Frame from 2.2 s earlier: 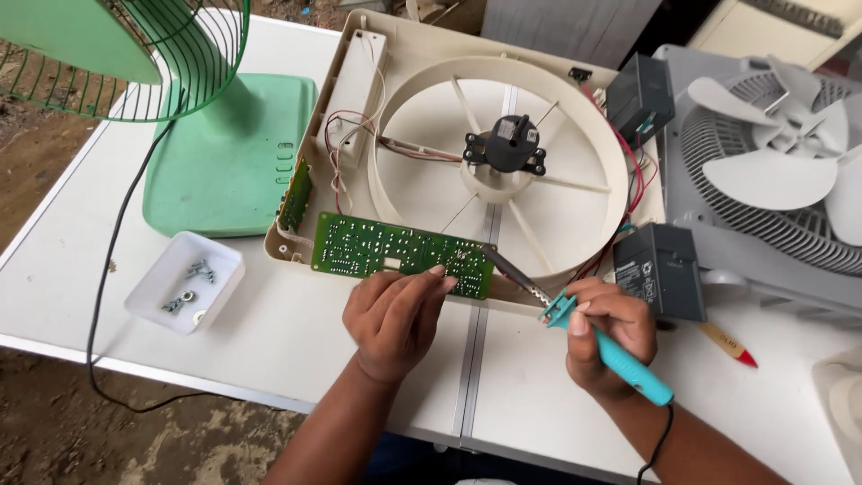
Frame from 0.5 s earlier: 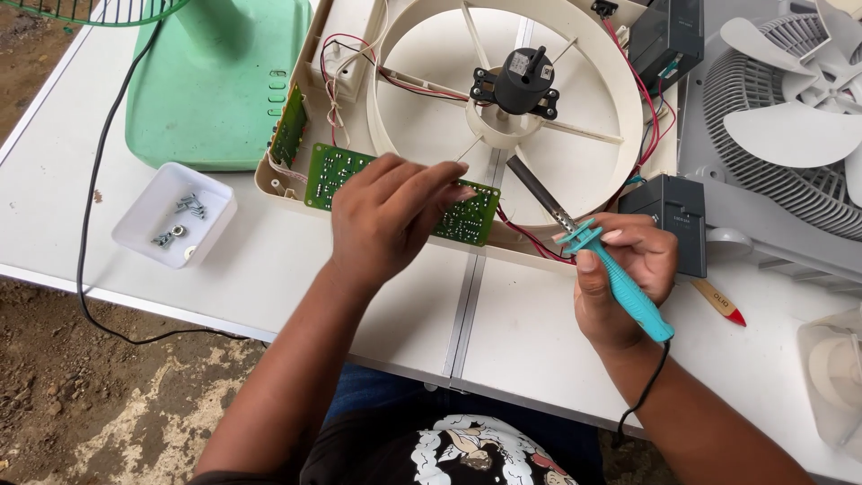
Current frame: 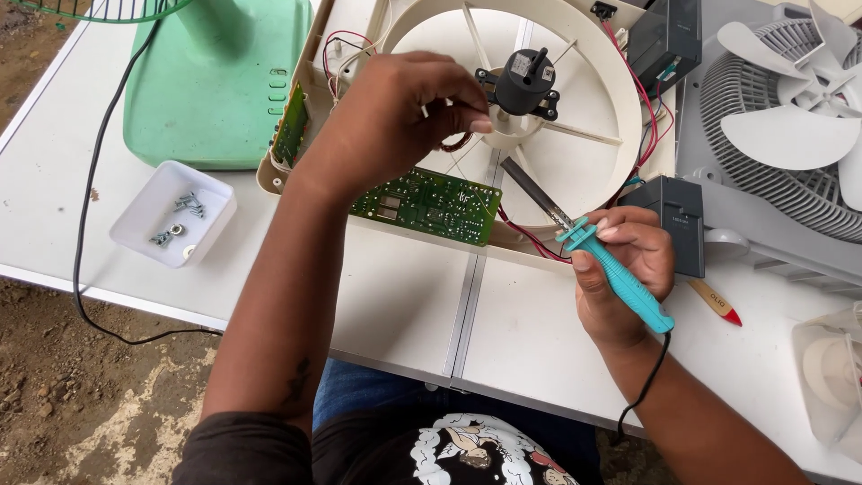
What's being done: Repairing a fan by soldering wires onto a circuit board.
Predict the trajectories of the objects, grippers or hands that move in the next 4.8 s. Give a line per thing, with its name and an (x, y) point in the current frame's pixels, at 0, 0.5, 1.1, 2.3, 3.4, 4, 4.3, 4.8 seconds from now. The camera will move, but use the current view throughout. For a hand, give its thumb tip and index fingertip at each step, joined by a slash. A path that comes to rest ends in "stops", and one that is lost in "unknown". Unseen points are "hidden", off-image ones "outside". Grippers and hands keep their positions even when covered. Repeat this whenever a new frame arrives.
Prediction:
thin solder wire: (465, 141) (457, 141) (443, 135) (450, 136) (473, 145) (478, 153) stops
left hand: (483, 118)/(479, 119) (462, 117)/(481, 114) (453, 113)/(471, 92) (438, 110)/(476, 108) (459, 112)/(497, 113) (467, 121)/(498, 128) stops
right hand: (580, 256)/(607, 241) (584, 254)/(610, 239) (591, 251)/(611, 236) (565, 263)/(594, 249) (582, 262)/(611, 248) (584, 262)/(608, 249) (579, 268)/(599, 252) (577, 260)/(593, 253)

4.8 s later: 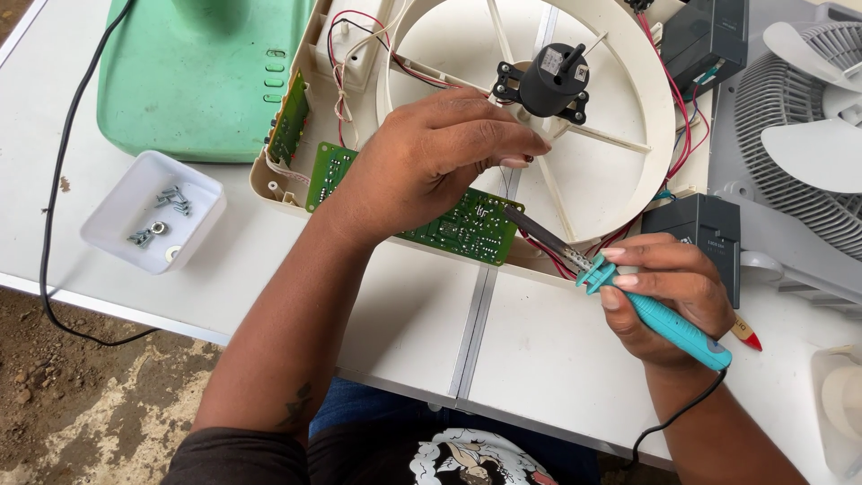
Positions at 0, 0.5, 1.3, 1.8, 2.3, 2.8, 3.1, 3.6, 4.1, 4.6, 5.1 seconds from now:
teal soldering iron: (603, 276) (606, 271) (633, 270) (625, 272) (622, 270) (617, 269) (611, 272) (607, 271) (606, 272) (606, 273) (621, 278)
thin solder wire: (510, 171) (498, 168) (499, 164) (501, 165) (503, 166) (502, 167) (502, 167) (499, 162) (499, 159) (499, 138) (490, 167)
left hand: (502, 132)/(540, 147) (504, 135)/(537, 139) (509, 132)/(534, 132) (506, 128)/(538, 133) (508, 132)/(539, 133) (503, 130)/(539, 136) (507, 131)/(540, 135) (503, 127)/(536, 131) (483, 115)/(532, 125) (480, 93)/(522, 97) (430, 129)/(498, 131)
right hand: (610, 292)/(628, 284) (618, 283)/(632, 281) (654, 283)/(669, 273) (641, 281)/(660, 274) (640, 280)/(658, 273) (627, 283)/(650, 275) (618, 286)/(639, 280) (614, 289)/(632, 283) (612, 287)/(630, 284) (612, 288)/(630, 282) (626, 290)/(645, 280)

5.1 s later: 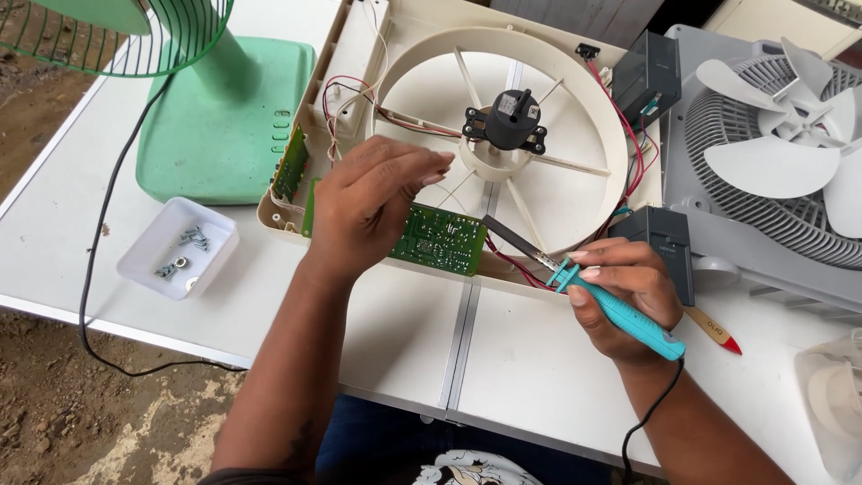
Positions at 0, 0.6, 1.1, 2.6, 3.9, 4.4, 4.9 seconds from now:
thin solder wire: (442, 187) (436, 194) (445, 208) stops
left hand: (394, 161)/(443, 159) (399, 191)/(426, 181) (426, 204)/(450, 188) (431, 206)/(455, 194) (427, 202)/(454, 189) stops
right hand: (576, 288)/(591, 278) (577, 288)/(591, 276) (577, 285)/(594, 274) (570, 295)/(588, 279) (576, 283)/(590, 278) (594, 286)/(608, 275) (586, 290)/(601, 279)

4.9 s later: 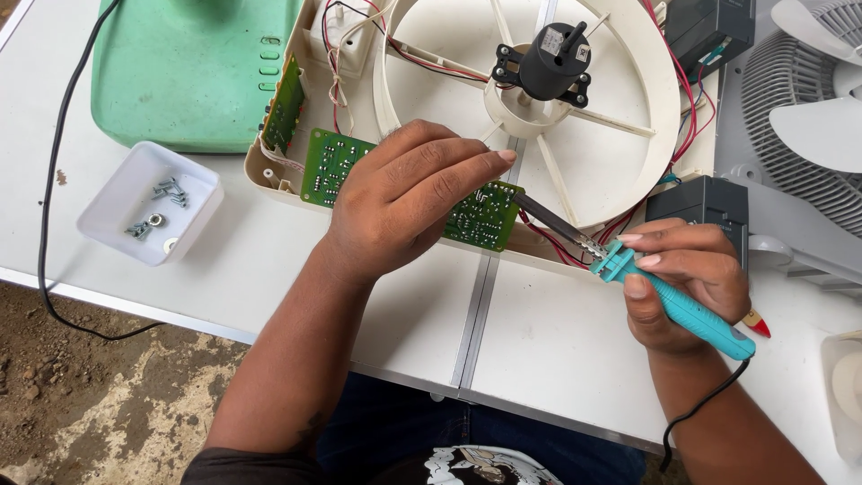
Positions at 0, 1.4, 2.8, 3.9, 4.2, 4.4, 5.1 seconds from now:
teal soldering iron: (621, 263) (598, 264) (621, 260) (611, 255) stops
thin solder wire: (494, 182) (493, 184) (497, 177) (499, 180) (498, 179) (495, 176) (487, 159)
left hand: (464, 166)/(503, 152) (470, 168)/(507, 153) (466, 163)/(506, 144) (473, 169)/(511, 151) (472, 165)/(508, 148) (469, 160)/(505, 144) (442, 140)/(478, 130)
right hand: (639, 279)/(656, 265) (599, 283)/(624, 269) (632, 276)/(656, 262) (618, 270)/(643, 258) stops

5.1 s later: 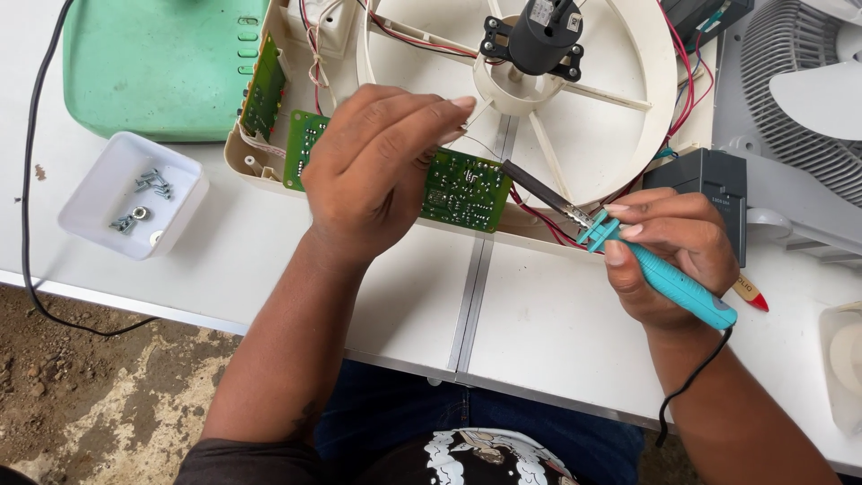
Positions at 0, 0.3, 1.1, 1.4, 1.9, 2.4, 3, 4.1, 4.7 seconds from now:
teal soldering iron: (605, 232) (623, 233) (608, 241) (606, 238) (608, 237) (620, 238) (620, 239) (604, 242) (615, 240)
thin solder wire: (470, 137) (481, 153) stops
left hand: (422, 119)/(459, 106) (443, 136)/(484, 121) (456, 143)/(494, 128) (454, 142)/(492, 127) stops
right hand: (616, 245)/(638, 234) (643, 244)/(669, 230) (624, 254)/(643, 243) (623, 246)/(642, 237) (624, 239)/(643, 233) (639, 250)/(658, 239) (636, 251)/(657, 239) (614, 253)/(639, 246) (630, 255)/(654, 244)

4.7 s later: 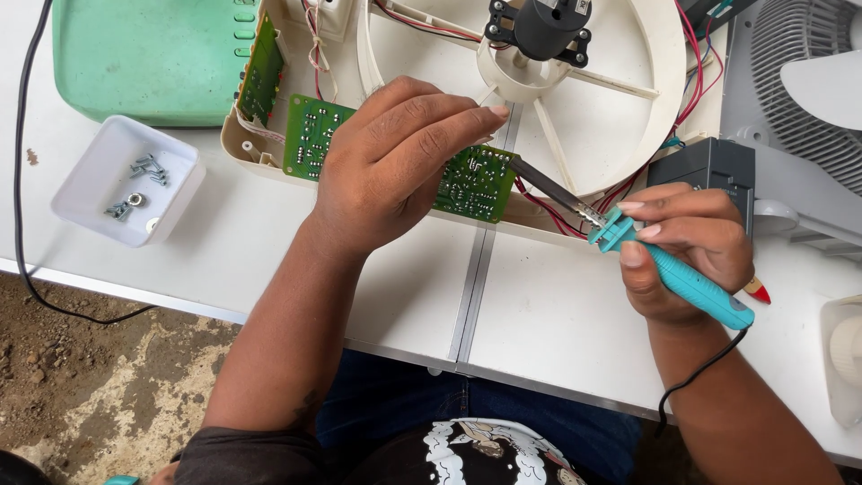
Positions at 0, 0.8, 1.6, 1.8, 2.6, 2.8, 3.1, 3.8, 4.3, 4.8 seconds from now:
thin solder wire: (483, 144) (487, 150) (486, 145) (486, 143) (488, 143) (487, 143) (486, 144) (482, 143) (468, 122) (478, 133)
left hand: (457, 121)/(495, 109) (460, 127)/(502, 111) (459, 125)/(498, 109) (456, 123)/(498, 105) (457, 123)/(498, 108) (457, 123)/(498, 107) (455, 122)/(497, 108) (451, 115)/(493, 105) (424, 89)/(459, 79) (425, 99)/(483, 94)
right hand: (635, 246)/(660, 236) (623, 249)/(648, 237) (613, 253)/(636, 243) (614, 254)/(636, 243) (629, 251)/(655, 240) (623, 252)/(649, 240) (624, 247)/(646, 235) (613, 249)/(636, 240) (613, 248)/(635, 240) (635, 243)/(664, 231)

